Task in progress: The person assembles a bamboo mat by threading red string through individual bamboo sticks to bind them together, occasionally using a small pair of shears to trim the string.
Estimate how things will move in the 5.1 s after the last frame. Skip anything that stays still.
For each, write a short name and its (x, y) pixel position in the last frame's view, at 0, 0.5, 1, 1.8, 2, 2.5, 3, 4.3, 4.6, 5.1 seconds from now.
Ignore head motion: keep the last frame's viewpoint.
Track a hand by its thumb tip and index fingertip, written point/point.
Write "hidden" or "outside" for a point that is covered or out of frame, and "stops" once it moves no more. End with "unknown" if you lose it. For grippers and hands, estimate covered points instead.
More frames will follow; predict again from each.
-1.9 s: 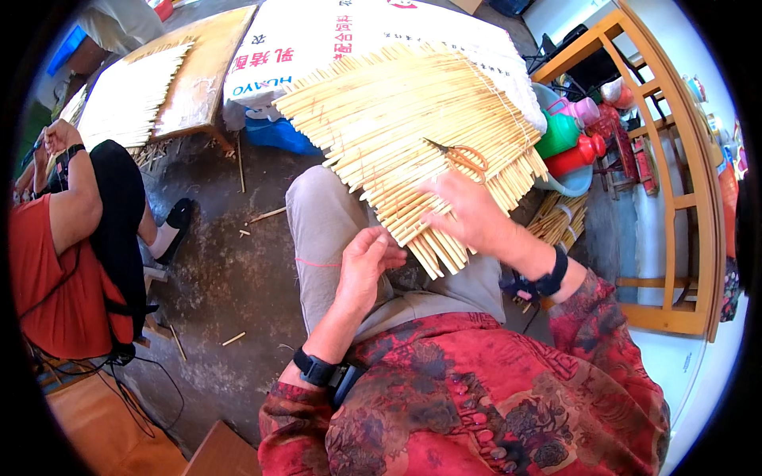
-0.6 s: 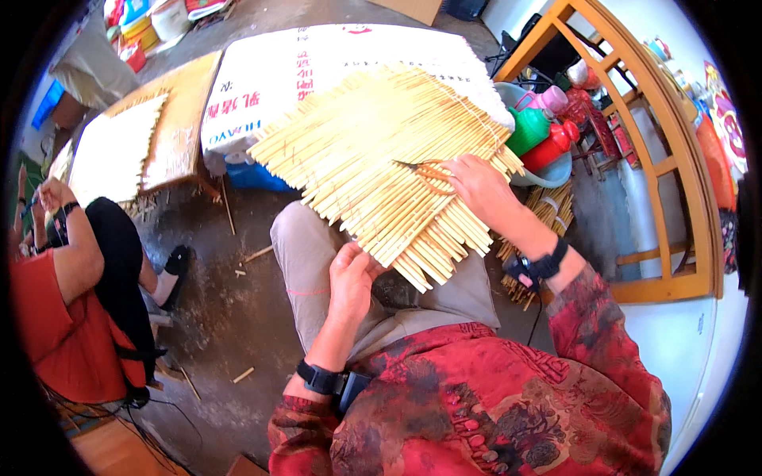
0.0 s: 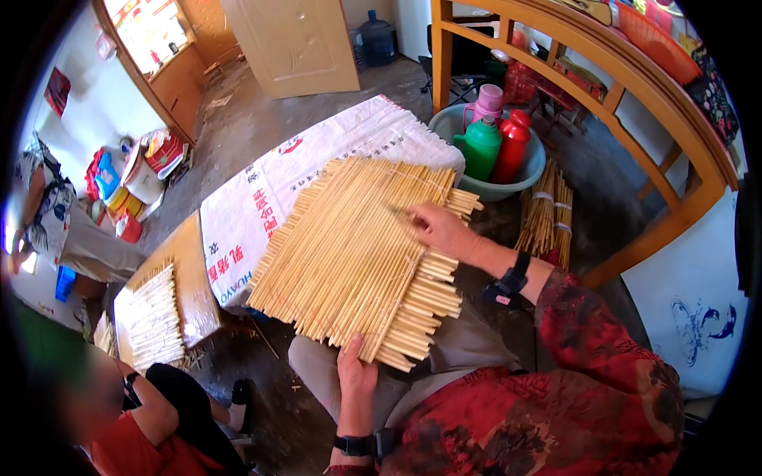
bamboo stick mat: (360, 252) (318, 276) (312, 291) (291, 296) (273, 299) (231, 251) (210, 239) (210, 254) (208, 256) (211, 246)
small copper-handled shears: (405, 215) hidden hidden (433, 169) stops
needle with red string: hidden hidden hidden hidden hidden (304, 255) (252, 241) (259, 258) (254, 252) (262, 239)
left hand: (357, 334)/(354, 322) (314, 378)/(308, 365) (314, 359)/(315, 345) (314, 355)/(325, 334) (320, 355)/(328, 342) (297, 290)/(295, 281) (274, 234)/(265, 235) (270, 257)/(267, 255) (267, 249)/(264, 246) (278, 239)/(266, 233)
right hand: (409, 231)/(408, 216) (440, 170)/(442, 169) (421, 183)/(414, 163) (367, 359)/(340, 345) (364, 347)/(334, 328) (328, 245)/(302, 211) (300, 236)/(277, 201) (295, 263)/(270, 230) (290, 260)/(266, 224) (288, 249)/(272, 197)

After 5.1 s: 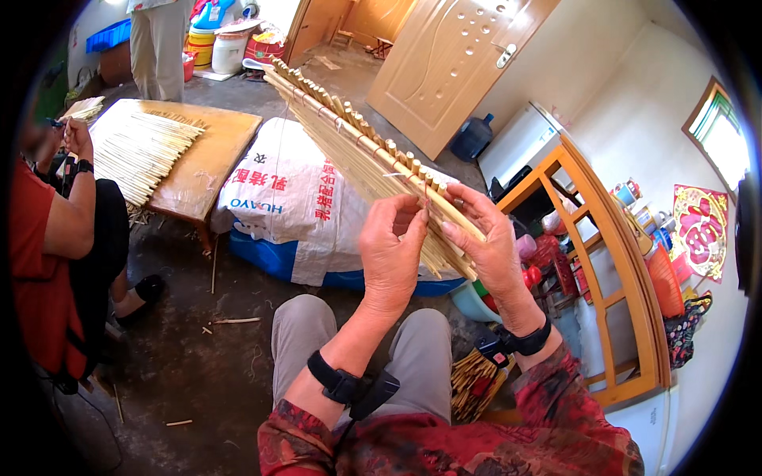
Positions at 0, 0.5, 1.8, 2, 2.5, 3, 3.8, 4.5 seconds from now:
bamboo stick mat: (363, 161) (355, 157) (337, 205) (336, 201) (339, 240) (329, 279) (323, 280) (322, 277)
needle with red string: (426, 202) (417, 199) (378, 279) (381, 276) (337, 296) (346, 317) (359, 345) (358, 324)
left hand: (422, 212)/(414, 199) (413, 206)/(412, 201) (340, 293)/(345, 299) (362, 282)/(369, 282) (347, 298)/(353, 294) (330, 349)/(335, 335) (329, 374)/(336, 376) (346, 359)/(340, 341)
right hand: (442, 227)/(449, 186) (436, 230)/(443, 188) (401, 291)/(410, 247) (407, 287)/(414, 241) (390, 334)/(386, 299) (367, 392)/(358, 360) (368, 352)/(365, 341) (365, 303)/(358, 308)

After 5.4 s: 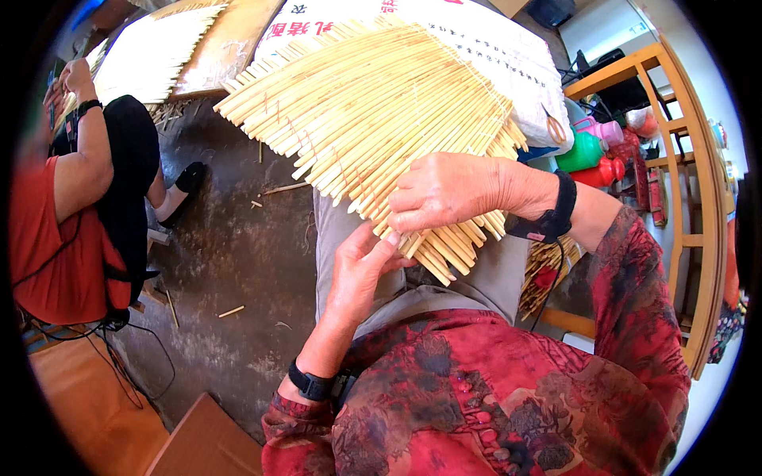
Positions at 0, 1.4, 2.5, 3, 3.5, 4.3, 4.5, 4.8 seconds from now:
bamboo stick mat: (379, 125) (379, 122) (384, 105) (386, 112) (383, 89) (366, 126) (363, 126) (359, 128)
needle with red string: (391, 228) (411, 221) hidden (355, 240) (367, 230) (389, 212) stops
left hand: (393, 230)/(400, 222) (380, 243)/(378, 218) (397, 214)/(397, 208) (352, 239)/(358, 240) (415, 196)/(435, 179) (379, 239)/(384, 215) (379, 237)/(384, 217) (374, 230)/(382, 213)
right hand: (416, 222)/(413, 216) (455, 244)/(446, 195) (448, 237)/(438, 198) (452, 246)/(446, 208) (475, 230)/(473, 188) (418, 221)/(401, 210) (421, 224)/(401, 213) (411, 223)/(410, 214)

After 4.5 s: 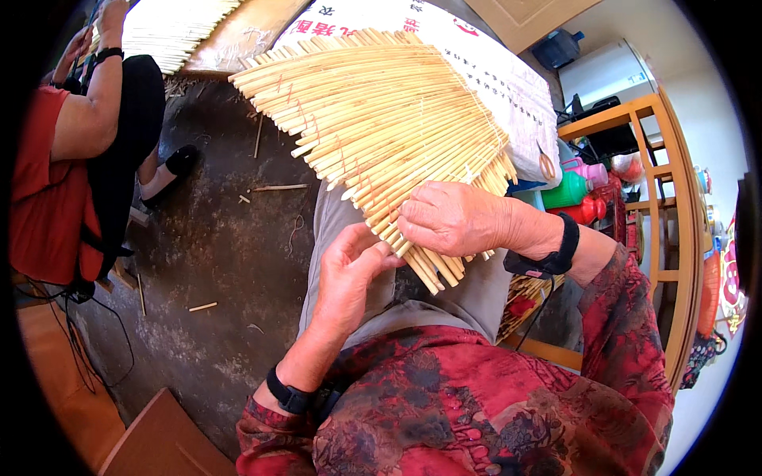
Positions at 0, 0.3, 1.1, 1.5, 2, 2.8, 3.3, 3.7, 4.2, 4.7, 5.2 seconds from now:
bamboo stick mat: (383, 131) (380, 133) (385, 130) (384, 131) (382, 126) (370, 134) (381, 137) (384, 130) (382, 133) (385, 132) (494, 41)
needle with red string: (396, 221) (394, 220) (395, 221) (393, 210) (380, 212) (353, 226) (392, 179) (381, 216) (393, 199) (459, 165) (537, 127)
left hand: (384, 242)/(388, 224) (381, 234)/(387, 220) (382, 231)/(391, 213) (381, 231)/(390, 213) (388, 233)/(389, 219) (378, 244)/(379, 224) (371, 243)/(374, 219) (357, 240)/(366, 225) (359, 238)/(365, 222) (358, 236)/(360, 202) (493, 192)/(502, 184)
right hand: (425, 235)/(408, 221) (416, 232)/(417, 223) (418, 231)/(419, 224) (416, 223)/(407, 211) (406, 217)/(405, 207) (381, 229)/(381, 217) (400, 183)/(394, 174) (390, 220)/(390, 215) (397, 188)/(398, 199) (405, 306)/(401, 216) (599, 159)/(591, 98)

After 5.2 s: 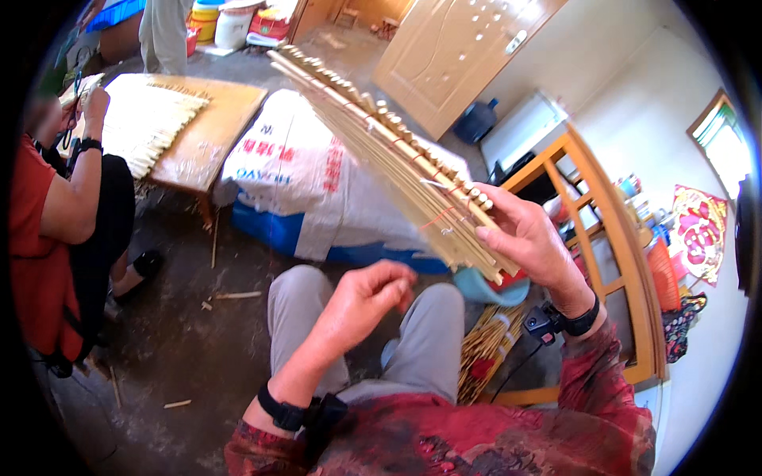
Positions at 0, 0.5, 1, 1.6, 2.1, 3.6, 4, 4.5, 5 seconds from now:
bamboo stick mat: (387, 167) (429, 142) (418, 130) (411, 131) (411, 138) (348, 245) (353, 251) (346, 251) (344, 245)
needle with red string: (431, 224) (452, 180) (452, 147) (452, 157) (449, 159) hidden hidden hidden (356, 313)
left hand: (403, 282)/(411, 274) (425, 192)/(426, 185) (447, 149)/(441, 139) (449, 167)/(443, 151) (447, 162)/(442, 155) (348, 328)/(358, 324) (340, 336)/(350, 333) (339, 339)/(347, 336) (314, 335)/(318, 324)
right hand: (481, 234)/(469, 187) (519, 175)/(503, 146) (495, 190)/(484, 153) (489, 188)/(479, 149) (486, 195)/(476, 154) (379, 358)/(375, 306) (382, 356)/(374, 314) (383, 346)/(375, 326) (365, 320)/(365, 309)

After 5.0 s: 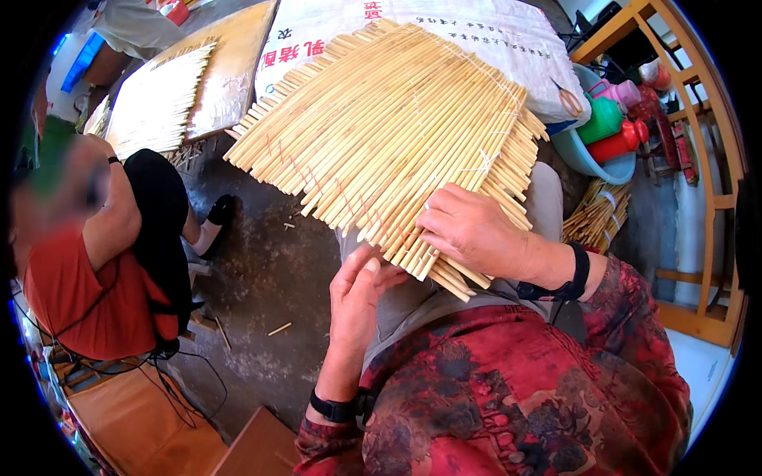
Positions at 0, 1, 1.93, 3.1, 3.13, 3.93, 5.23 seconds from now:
bamboo stick mat: (393, 143) (390, 146) (404, 148) outside outside (398, 111) (386, 112)
needle with red string: (418, 228) (412, 214) (510, 254) (498, 190) (485, 190) (330, 154) (311, 198)
left hand: (372, 261)/(381, 241) (394, 247)/(401, 232) (381, 225)/(398, 199) (326, 150)/(281, 98) (329, 158)/(287, 104) (351, 191)/(331, 161) (356, 209)/(344, 181)
right hand: (430, 236)/(428, 223) (431, 212)/(424, 203) (525, 257)/(515, 255) (518, 217)/(519, 196) (504, 218)/(501, 199) (336, 159)/(338, 152) (336, 207)/(336, 197)

